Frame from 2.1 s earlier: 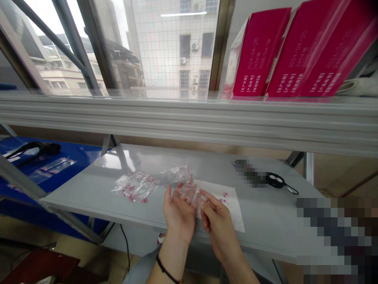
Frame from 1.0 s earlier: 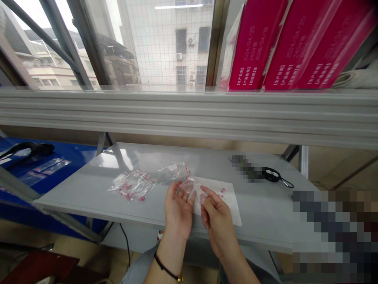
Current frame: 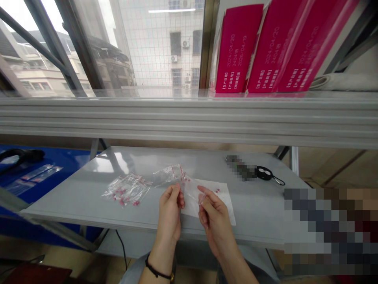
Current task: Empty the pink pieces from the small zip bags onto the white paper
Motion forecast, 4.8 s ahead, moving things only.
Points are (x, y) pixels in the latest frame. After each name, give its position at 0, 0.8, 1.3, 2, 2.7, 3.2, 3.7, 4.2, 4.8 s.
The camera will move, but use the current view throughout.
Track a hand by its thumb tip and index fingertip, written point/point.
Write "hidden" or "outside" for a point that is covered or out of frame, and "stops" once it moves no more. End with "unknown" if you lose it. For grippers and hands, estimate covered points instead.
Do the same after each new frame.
small clear zip bag with red seal: (191, 194) (180, 201) (176, 204) (193, 204) (188, 204) (155, 197) (152, 197) (159, 198) (166, 196)
bunch of small pink pieces: hidden hidden hidden (197, 214) (201, 223) (227, 204) (218, 195) (216, 197) (216, 197)
left hand: (182, 184)/(181, 195) (173, 184)/(180, 185) (166, 186)/(172, 187) (186, 184)/(190, 189) (173, 187)/(182, 182) (142, 187)/(148, 182) (145, 189)/(148, 185) (151, 187)/(154, 186) (159, 188)/(161, 188)
right hand: (200, 193)/(197, 187) (182, 206)/(178, 202) (185, 210)/(180, 210) (198, 199)/(193, 192) (201, 197)/(193, 192) (224, 185)/(221, 181) (221, 176)/(219, 178) (221, 176)/(215, 180) (225, 175)/(219, 178)

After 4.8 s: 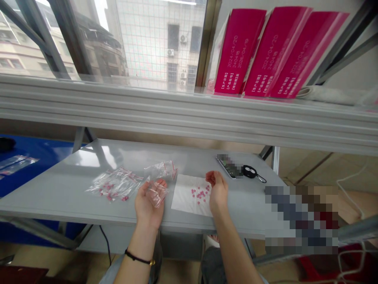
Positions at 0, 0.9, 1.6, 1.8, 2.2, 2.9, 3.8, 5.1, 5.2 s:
small clear zip bag with red seal: (157, 192) (158, 168) (159, 171) (159, 171) hidden hidden hidden hidden hidden
small clear zip bag with red seal: hidden hidden hidden hidden hidden (119, 185) (119, 190) (184, 200) (185, 199)
left hand: (150, 183)/(152, 183) (156, 169)/(152, 160) (135, 177)/(131, 172) (127, 185)/(125, 182) (123, 189)/(121, 182) (123, 189)/(120, 182) (122, 188)/(121, 191) (174, 194)/(174, 195) (172, 194)/(173, 188)
right hand: (215, 172)/(209, 175) (168, 205)/(168, 208) (180, 192)/(177, 194) (200, 186)/(198, 188) (203, 187)/(199, 188) (201, 186)/(198, 189) (205, 185)/(201, 186) (194, 201)/(195, 208) (194, 199)/(195, 207)

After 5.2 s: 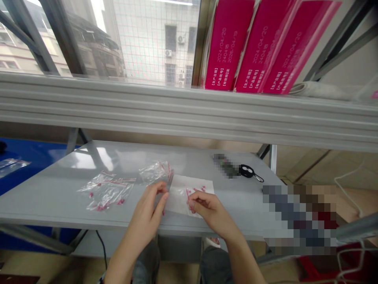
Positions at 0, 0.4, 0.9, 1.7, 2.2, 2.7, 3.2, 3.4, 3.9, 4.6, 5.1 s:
small clear zip bag with red seal: (180, 201) (182, 200) (182, 201) (180, 199) (177, 202) (177, 197) (179, 195) (179, 196) (175, 197) (178, 194) (177, 193)
bunch of small pink pieces: hidden hidden hidden hidden hidden (166, 197) (172, 190) (174, 188) (167, 187) (173, 185) (172, 184)
left hand: (166, 196)/(167, 190) (183, 208)/(181, 213) (179, 205)/(179, 215) (173, 200)/(174, 210) (178, 201)/(173, 218) (181, 194)/(186, 192) (161, 190)/(165, 190) (162, 190)/(168, 189) (163, 192)/(163, 184) (161, 189)/(166, 186) (158, 188)/(166, 184)
right hand: (189, 201)/(190, 209) (182, 207)/(183, 212) (178, 209)/(184, 218) (186, 201)/(185, 209) (179, 211)/(173, 217) (184, 199)/(180, 193) (186, 196)/(183, 189) (185, 194)/(183, 187) (183, 199)/(177, 200) (185, 194)/(185, 182) (182, 197)/(182, 184)

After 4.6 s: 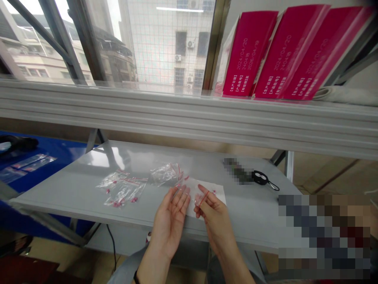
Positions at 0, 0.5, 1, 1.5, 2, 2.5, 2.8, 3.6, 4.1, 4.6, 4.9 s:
small clear zip bag with red seal: (189, 196) (188, 195) (184, 197) (184, 197) (181, 198) (180, 198) (180, 199) (181, 203) (166, 207) (176, 209) (182, 210)
left hand: (173, 190)/(178, 187) (170, 189)/(178, 185) (169, 190)/(176, 185) (170, 187)/(181, 182) (173, 188)/(171, 197) (173, 189)/(171, 194) (173, 189)/(171, 197) (172, 188)/(185, 188) (153, 193)/(166, 191) (162, 192)/(172, 191) (165, 193)/(182, 190)
right hand: (197, 197)/(196, 185) (194, 200)/(193, 187) (194, 198)/(194, 186) (186, 201)/(184, 191) (189, 200)/(188, 191) (188, 201)/(187, 190) (187, 202)/(186, 191) (181, 207)/(179, 193) (174, 213)/(167, 216) (192, 200)/(180, 196) (198, 203)/(188, 199)

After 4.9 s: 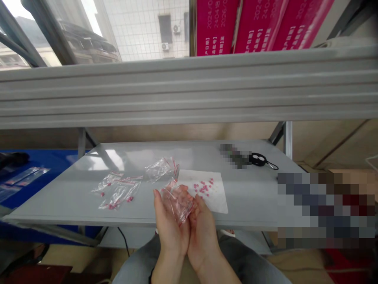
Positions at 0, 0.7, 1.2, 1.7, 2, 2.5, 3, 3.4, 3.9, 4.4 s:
small clear zip bag with red seal: (179, 203) (171, 211) (140, 211) (153, 210) (123, 242) (143, 193) (163, 170) (165, 172) (163, 175) (163, 175)
bunch of small pink pieces: hidden (200, 214) (209, 185) hidden hidden hidden hidden hidden hidden hidden
left hand: (157, 189)/(175, 184) (151, 193)/(160, 184) (124, 195)/(130, 189) (155, 197)/(149, 190) (117, 227)/(115, 223) (134, 180)/(132, 182) (159, 170)/(158, 164) (159, 173)/(155, 161) (130, 187)/(127, 181) (134, 190)/(129, 188)
right hand: (194, 194)/(183, 192) (205, 190)/(196, 185) (229, 165)/(221, 164) (196, 176)/(193, 176) (200, 175)/(195, 175) (228, 166)/(220, 167) (239, 173)/(231, 173) (240, 174)/(233, 176) (242, 174)/(235, 177) (238, 175)/(232, 178)

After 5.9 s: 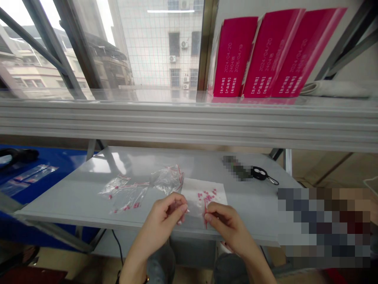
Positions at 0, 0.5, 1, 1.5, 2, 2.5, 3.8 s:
small clear zip bag with red seal: (193, 212) (202, 207) (204, 210) (204, 212) (194, 204) (210, 199) (182, 210)
left hand: (186, 207)/(187, 211) (198, 207)/(199, 211) (202, 209)/(201, 225) (199, 209)/(201, 222) (201, 212)/(200, 225) (211, 205)/(216, 208) (177, 195)/(174, 193)
right hand: (205, 214)/(207, 226) (203, 209)/(206, 220) (202, 215)/(206, 227) (208, 207)/(213, 220) (202, 216)/(196, 223) (214, 200)/(212, 189) (202, 208)/(200, 207)

